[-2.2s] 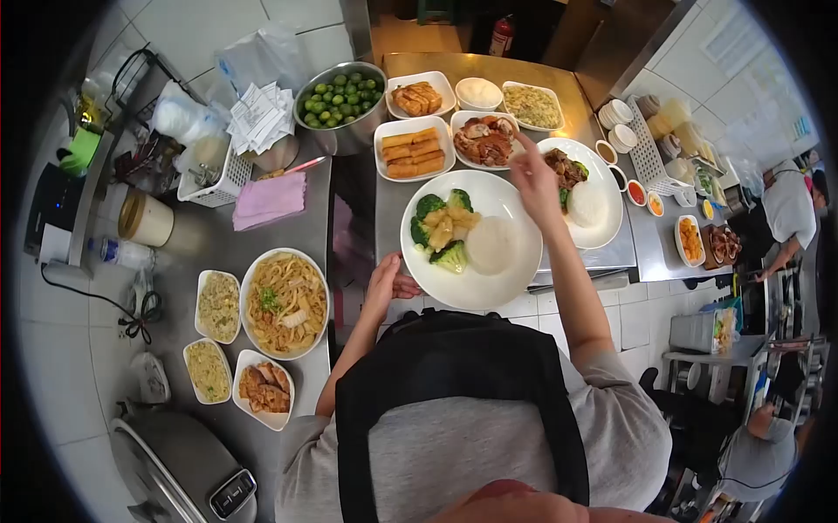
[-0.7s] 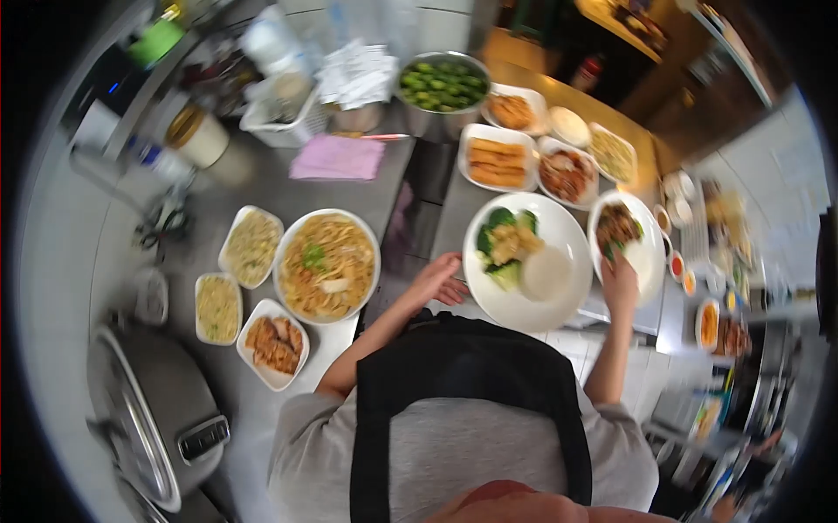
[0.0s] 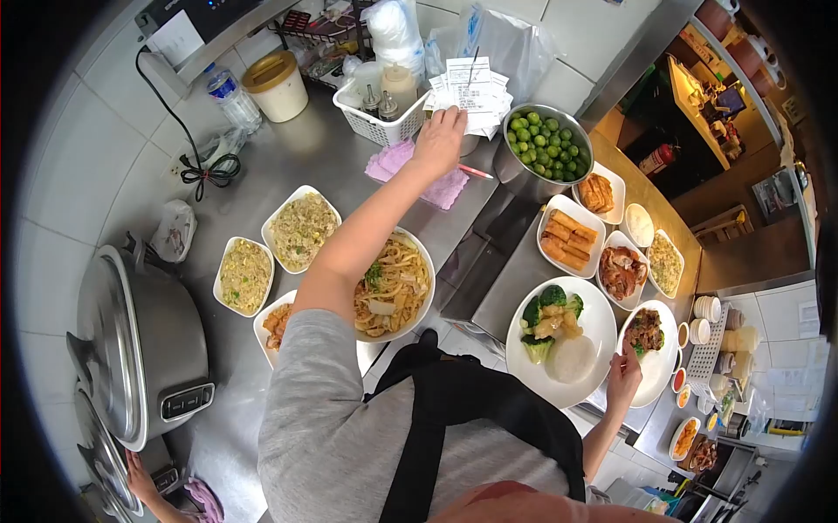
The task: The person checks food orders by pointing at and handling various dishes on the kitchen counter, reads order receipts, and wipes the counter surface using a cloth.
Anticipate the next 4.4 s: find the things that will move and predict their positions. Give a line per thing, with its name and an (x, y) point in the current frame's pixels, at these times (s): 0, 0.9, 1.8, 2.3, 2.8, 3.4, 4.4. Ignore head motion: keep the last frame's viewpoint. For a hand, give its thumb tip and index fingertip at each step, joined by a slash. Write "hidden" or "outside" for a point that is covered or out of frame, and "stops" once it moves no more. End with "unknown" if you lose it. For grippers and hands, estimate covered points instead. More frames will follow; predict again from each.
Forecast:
left hand: (455, 138)/(463, 113) (461, 144)/(466, 117) (469, 141)/(461, 111) (472, 135)/(461, 107) (473, 133)/(462, 107) (469, 130)/(463, 107) (489, 119)/(473, 81)
right hand: (619, 357)/(626, 341) (618, 388)/(617, 394) (598, 385)/(591, 381) (598, 385)/(593, 378) (597, 385)/(591, 380) (598, 386)/(590, 381) (596, 386)/(587, 386)

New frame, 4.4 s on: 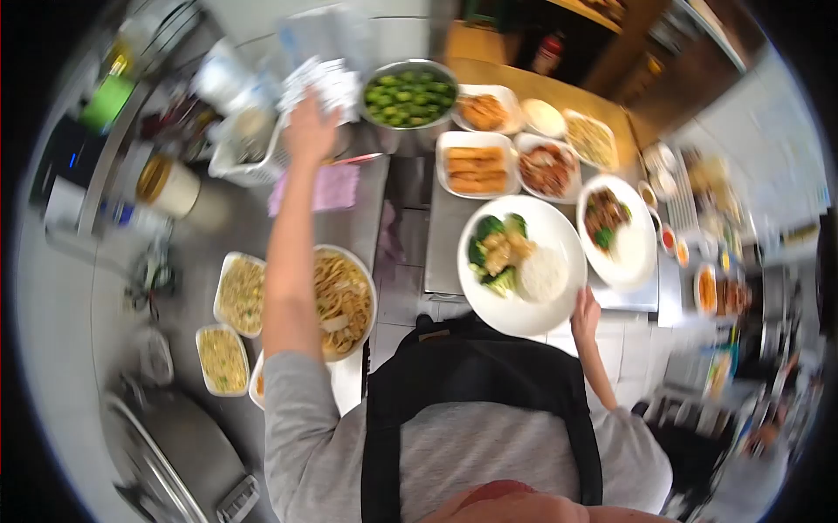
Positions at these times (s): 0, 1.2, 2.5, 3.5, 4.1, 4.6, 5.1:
small cup of brown sauce: (648, 197) (648, 197) (646, 194) (638, 166) stops
small cup of dark soy sauce: (656, 220) (656, 220) (651, 218) (644, 190) stops
small cup of red sauce: (668, 238) (668, 238) (668, 238) (669, 240) (651, 214) stops
left hand: (338, 108)/(308, 84) (571, 341)/(577, 347) (567, 325)/(554, 318) (563, 323)/(553, 318) (566, 324)/(552, 316) (564, 326)/(551, 314) (550, 329)/(550, 316)
right hand: (581, 288)/(575, 292) (626, 323)/(623, 317) (649, 232)/(657, 196) (671, 255)/(670, 219) (649, 227)/(661, 197) (674, 276)/(680, 267) (648, 268)/(648, 262)

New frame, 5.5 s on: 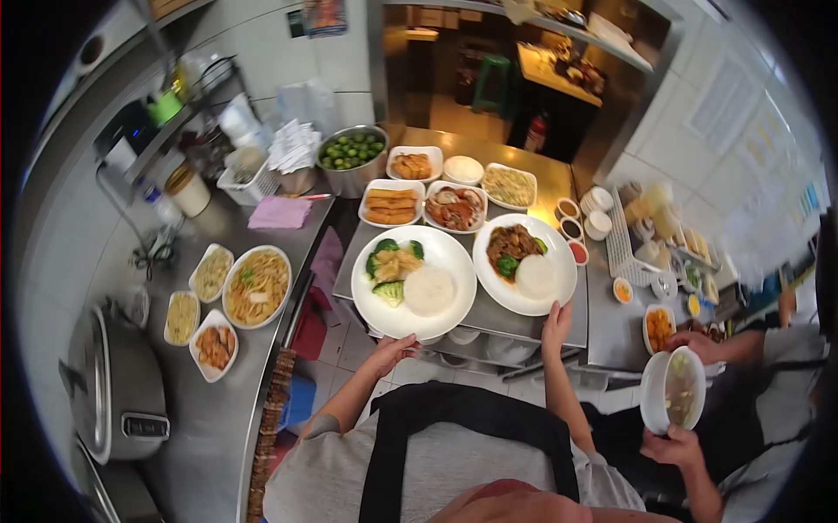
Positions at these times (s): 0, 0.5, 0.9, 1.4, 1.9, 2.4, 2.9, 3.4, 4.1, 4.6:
left hand: (414, 336)/(418, 332) (377, 321)/(374, 316) (378, 342)/(387, 343) (316, 453)/(310, 450) (359, 442)/(358, 435) (279, 517)/(282, 514) outside outside outside outside
right hand: (555, 304)/(564, 294) (537, 316)/(564, 306) (514, 340)/(544, 325) (510, 341)/(538, 325) (509, 344)/(536, 324) (503, 347)/(524, 329) (499, 342)/(509, 322) (518, 325)/(530, 314) (514, 328)/(523, 323) (510, 353)/(524, 328)

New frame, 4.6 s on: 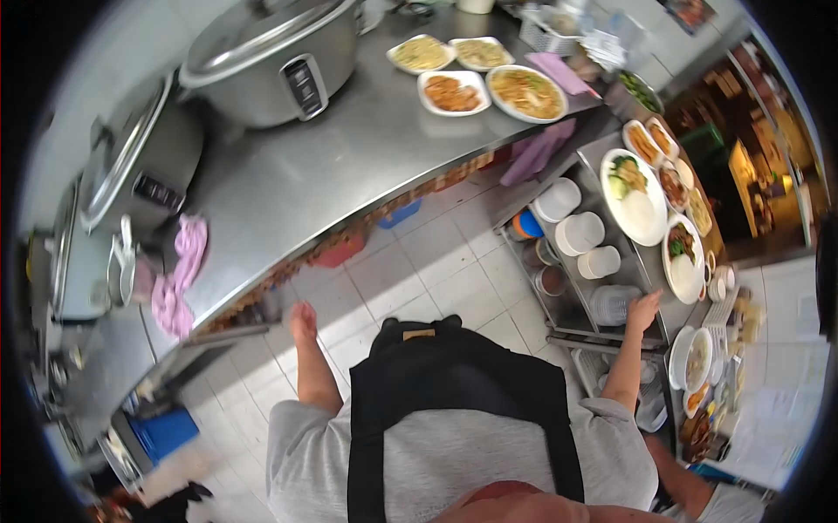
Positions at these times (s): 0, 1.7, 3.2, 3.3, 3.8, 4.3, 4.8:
white dish of fried chicken pieces: hidden (747, 185) (747, 185) (747, 185) (751, 215) (758, 273) (730, 407)
left hand: (298, 303)/(298, 304) (659, 78)/(671, 89) (734, 148)/(750, 167) (735, 153)/(750, 171) (736, 186)/(755, 188) (703, 202)/(701, 229) (703, 289)/(694, 305)
right hand: (639, 300)/(662, 291) (661, 297)/(673, 297) (663, 300)/(676, 299) (670, 301)/(680, 301) (748, 233)/(743, 233) (740, 281)/(743, 282) (693, 427)/(695, 434)

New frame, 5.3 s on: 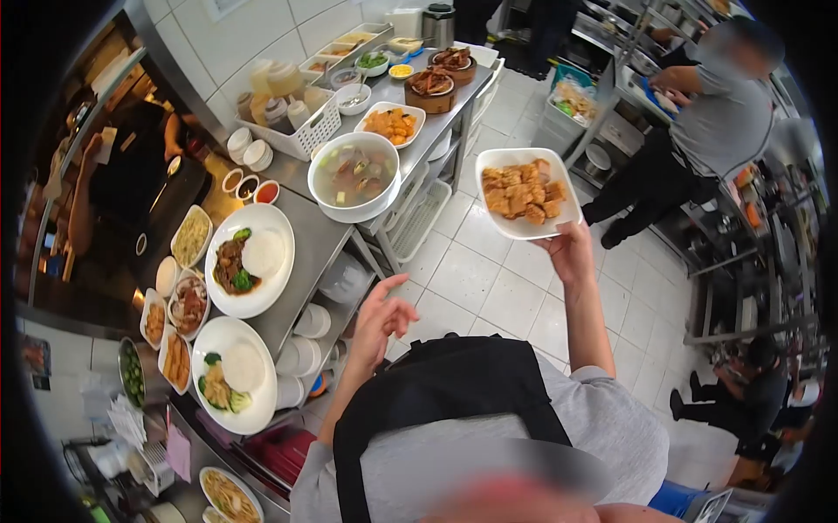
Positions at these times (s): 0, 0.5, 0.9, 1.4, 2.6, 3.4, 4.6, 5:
white dish of fried chicken pieces: (525, 192) (425, 252) (326, 423) outside outside stops
paper order receipt: (105, 144) (105, 144) (105, 144) (105, 144) (175, 321) (304, 277) (121, 419) (127, 420)
left hand: (394, 297)/(403, 276) (418, 295)/(398, 275) (359, 453)/(332, 447) outside outside (291, 290)/(300, 277) (101, 421)/(101, 421) (115, 427)/(113, 424)
right hand: (558, 225)/(553, 195) (470, 267)/(456, 235) (398, 319)/(379, 302) (360, 395)/(351, 397) (180, 366)/(168, 365) (334, 338)/(315, 310) (397, 336)/(401, 326) (452, 355)/(459, 351)

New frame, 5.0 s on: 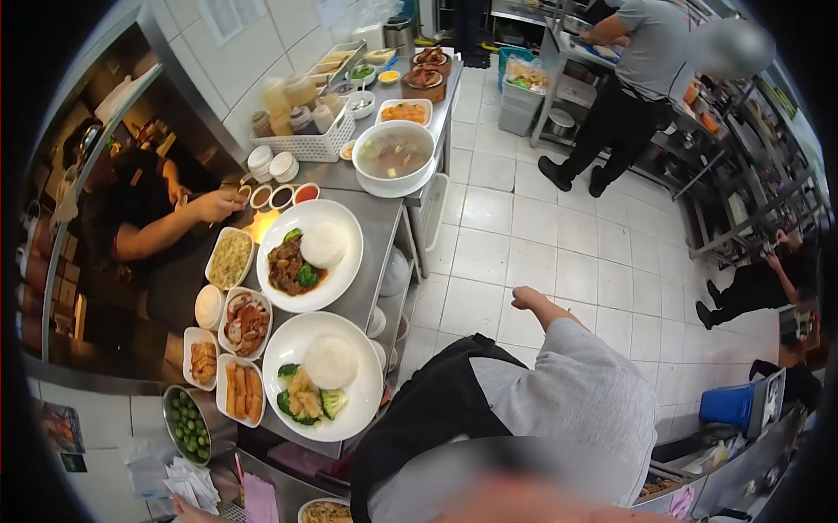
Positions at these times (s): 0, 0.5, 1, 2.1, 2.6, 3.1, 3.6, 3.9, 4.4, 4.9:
left hand: (177, 497)/(173, 496) outside (423, 299)/(401, 287) (436, 303)/(448, 283) (401, 331)/(378, 326) (445, 317)/(439, 306) (430, 430)/(431, 426) (271, 480)/(266, 478) (207, 506)/(205, 503) (185, 503)/(189, 503)
right hand: (513, 302)/(516, 299) (523, 276)/(523, 271) (470, 217)/(465, 225) (458, 308)/(433, 302) (437, 177)/(433, 170) (427, 173)/(424, 164) stops

